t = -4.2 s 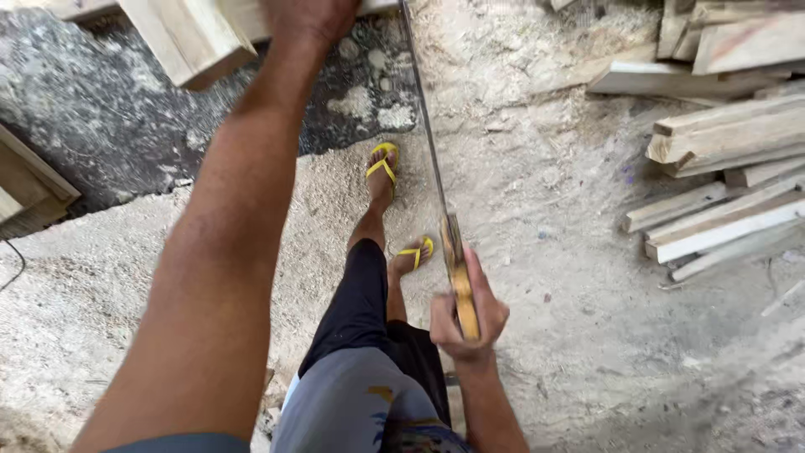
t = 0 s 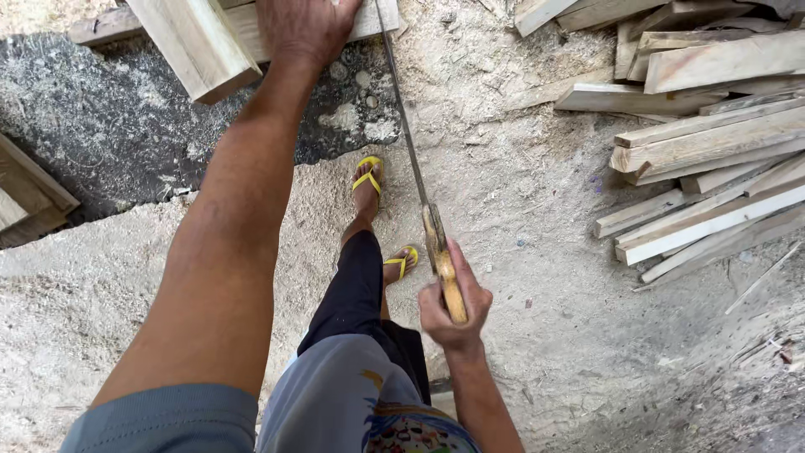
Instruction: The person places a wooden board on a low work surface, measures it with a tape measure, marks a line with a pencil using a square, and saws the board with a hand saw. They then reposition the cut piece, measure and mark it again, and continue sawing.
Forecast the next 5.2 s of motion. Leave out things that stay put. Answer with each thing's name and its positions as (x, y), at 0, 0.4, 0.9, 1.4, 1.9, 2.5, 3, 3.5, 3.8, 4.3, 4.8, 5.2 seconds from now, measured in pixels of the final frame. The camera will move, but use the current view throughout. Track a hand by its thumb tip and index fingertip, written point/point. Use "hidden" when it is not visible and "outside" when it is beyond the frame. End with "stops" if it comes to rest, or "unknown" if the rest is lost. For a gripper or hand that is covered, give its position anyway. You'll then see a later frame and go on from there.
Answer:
hand saw with wooden handle: (413, 154) (404, 109) (440, 132) (419, 201) (412, 244) (205, 372) outside outside outside outside outside outside
short pale wooden board: hidden hidden (308, 28) outside (317, 65) (146, 280) outside outside outside outside outside outside
right hand: (436, 277)/(454, 232) (421, 207)/(435, 167) (445, 247)/(466, 206) (433, 284)/(453, 243) (443, 334)/(458, 292) (277, 369)/(253, 340) outside outside outside outside (23, 137)/(27, 123) (26, 158)/(19, 131)

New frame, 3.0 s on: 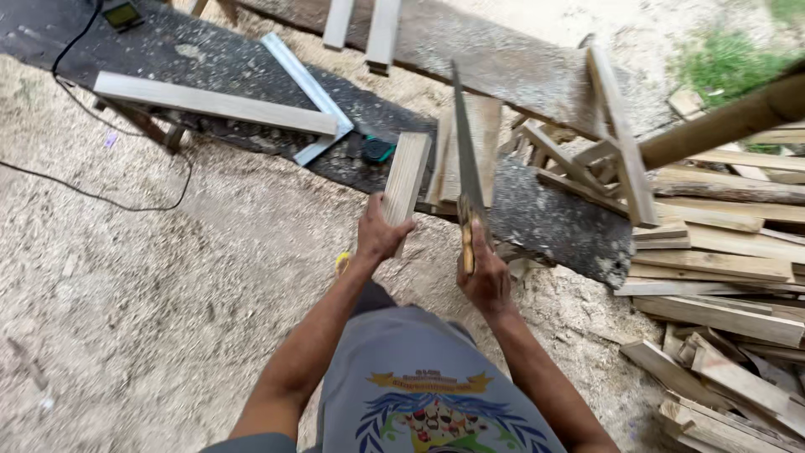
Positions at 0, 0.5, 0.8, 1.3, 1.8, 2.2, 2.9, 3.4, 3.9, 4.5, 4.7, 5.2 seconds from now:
hand saw with wooden handle: (467, 166) (419, 74) (434, 26) (441, 30) (433, 86) stops
short pale wooden board: (402, 189) (349, 94) (343, 47) (340, 33) (383, 61) (368, 111) (375, 114) (444, 172) stops
small dark try square: (391, 144) (391, 144) (391, 144) (391, 144) (391, 144) (391, 144) (420, 135) (537, 171) (496, 195) stops
yellow pencil: (417, 179) (417, 179) (417, 179) (417, 179) hidden hidden (431, 137) (524, 218) (485, 234) (526, 209) (528, 200) (513, 193)
left hand: (413, 223)/(383, 195) (362, 130)/(330, 108) (356, 81)/(323, 55) (392, 64)/(357, 26) (381, 86)/(365, 63) (364, 128)/(364, 95) (370, 131)/(370, 100) (438, 184)/(456, 163) (488, 188)/(496, 164) (492, 189)/(499, 176) stops
right hand: (463, 250)/(480, 218) (412, 166)/(426, 125) (421, 125)/(422, 84) (409, 117)/(428, 74) (422, 186)/(426, 183) (416, 194)/(427, 184) (433, 159)/(434, 150) (501, 220)/(514, 224) (461, 237)/(471, 242) (510, 217)/(507, 216) (513, 210)/(512, 205) (498, 208)/(505, 198)

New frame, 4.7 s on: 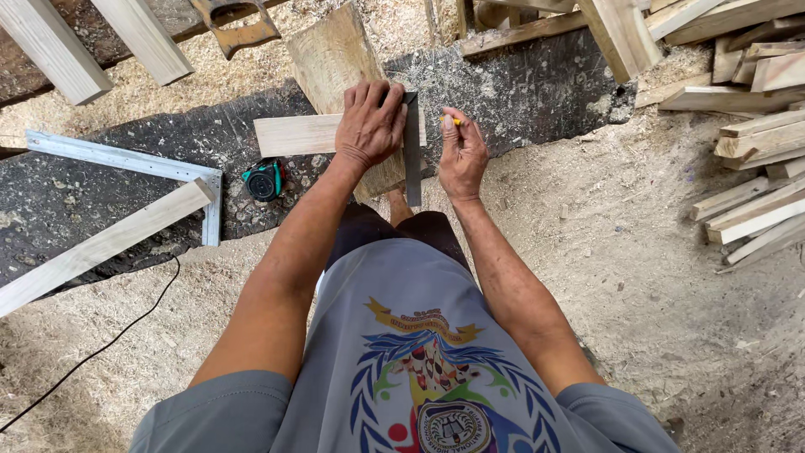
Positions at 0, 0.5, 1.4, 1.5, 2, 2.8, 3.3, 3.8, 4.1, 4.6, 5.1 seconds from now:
short pale wooden board: (335, 133) (331, 133) (333, 134) (333, 135) (333, 132) (334, 112) stops
yellow pencil: (455, 121) (431, 126) (431, 146) (433, 154) (444, 132) (446, 124) (448, 118) (431, 122) (432, 122) (434, 123) (439, 143)
left hand: (405, 109)/(402, 89) (407, 109)/(401, 87) (413, 110)/(406, 89) (413, 110)/(406, 89) (412, 107)/(405, 88) (409, 102)/(402, 71) (410, 107)/(404, 55) (412, 112)/(406, 62) (415, 111)/(407, 63) (414, 108)/(407, 64) (414, 105)/(405, 71)
right hand: (448, 123)/(445, 111) (429, 133)/(430, 111) (426, 145)/(426, 124) (428, 155)/(428, 135) (440, 137)/(439, 120) (425, 83)/(425, 104) (449, 130)/(442, 116) (428, 136)/(432, 111) (430, 137)/(432, 112) (435, 136)/(433, 115) (417, 141)/(429, 140)

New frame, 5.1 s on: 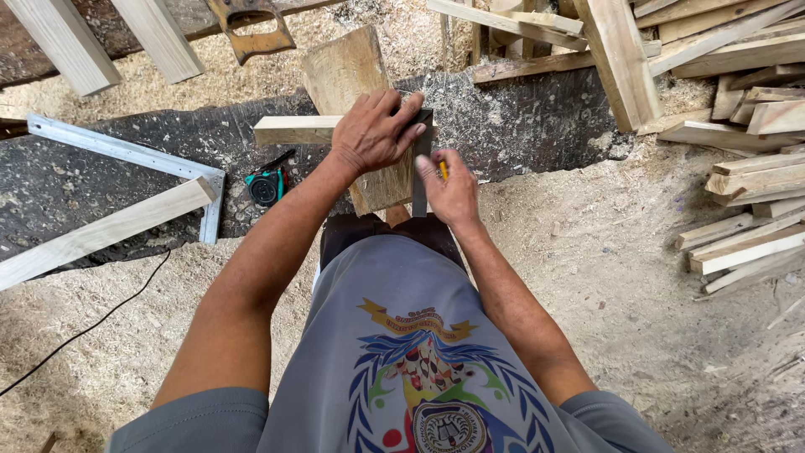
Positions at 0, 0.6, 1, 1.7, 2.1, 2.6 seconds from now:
hand saw with wooden handle: (253, 26) (253, 26) (253, 26) (253, 26) outside (231, 88)
short pale wooden board: (340, 130) (345, 136) (293, 141) (230, 173) (236, 168) (204, 143)
small dark try square: (421, 154) (465, 119) (382, 108) (400, 103) (400, 103) hidden
yellow pencil: (443, 169) (468, 158) (406, 131) (302, 100) hidden hidden
left hand: (422, 129)/(416, 95) (351, 159)/(352, 112) (316, 173)/(284, 159) (258, 182)/(209, 161) (262, 176)/(221, 160) (228, 150)/(192, 140)
right hand: (422, 161)/(433, 160) (452, 150)/(460, 151) (391, 140)/(408, 117) (293, 108)/(300, 86) (276, 57)/(288, 18) (302, 109)/(303, 121)

